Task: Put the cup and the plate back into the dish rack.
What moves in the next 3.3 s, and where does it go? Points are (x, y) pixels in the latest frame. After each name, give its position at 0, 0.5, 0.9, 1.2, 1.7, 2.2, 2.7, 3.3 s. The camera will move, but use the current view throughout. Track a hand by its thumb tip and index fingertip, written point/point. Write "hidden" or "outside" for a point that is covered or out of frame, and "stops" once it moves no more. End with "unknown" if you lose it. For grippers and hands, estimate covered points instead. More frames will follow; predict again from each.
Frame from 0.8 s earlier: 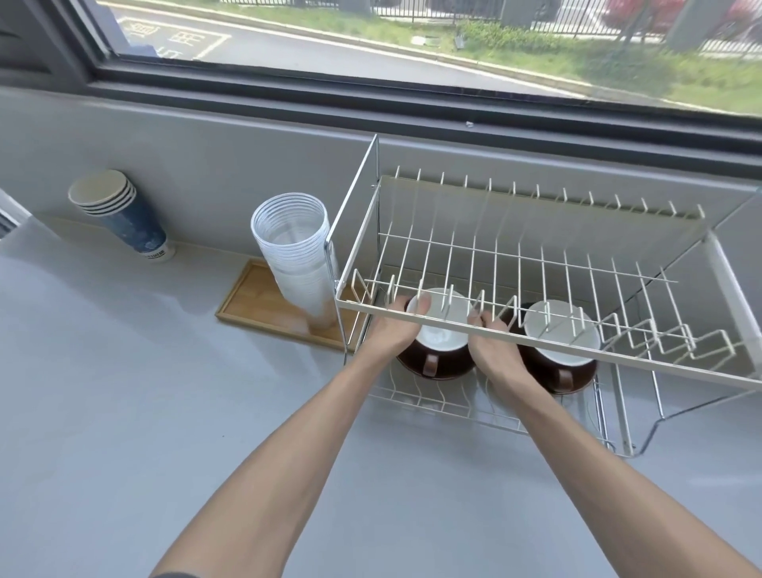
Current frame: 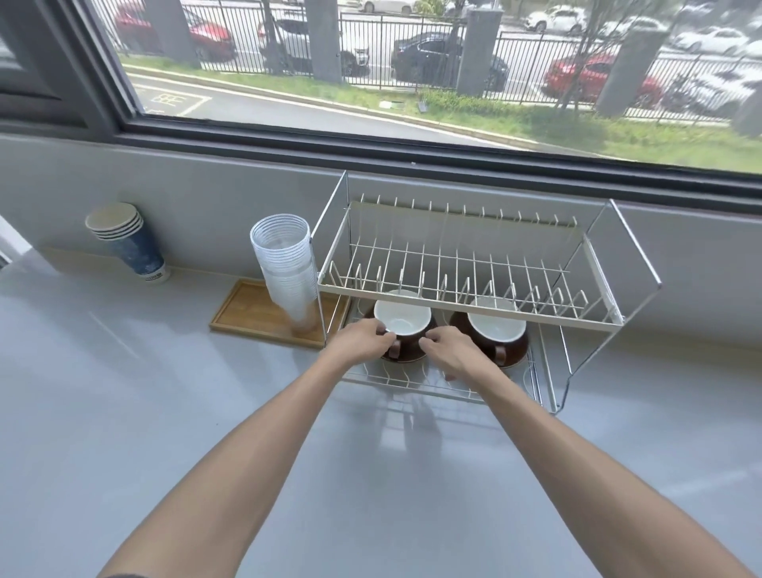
left hand: (392, 333)/(385, 336) (441, 362)/(431, 355) (474, 322)/(454, 317) (479, 318)/(454, 327) (478, 329)/(464, 325) (440, 341)/(438, 341) (376, 300)/(357, 304) (374, 315)/(368, 316)
right hand: (425, 342)/(423, 356) (477, 367)/(472, 383) (519, 326)/(519, 344) (515, 320)/(516, 322) (519, 337)/(518, 337) (496, 324)/(500, 335) (435, 312)/(436, 325) (423, 319)/(428, 323)

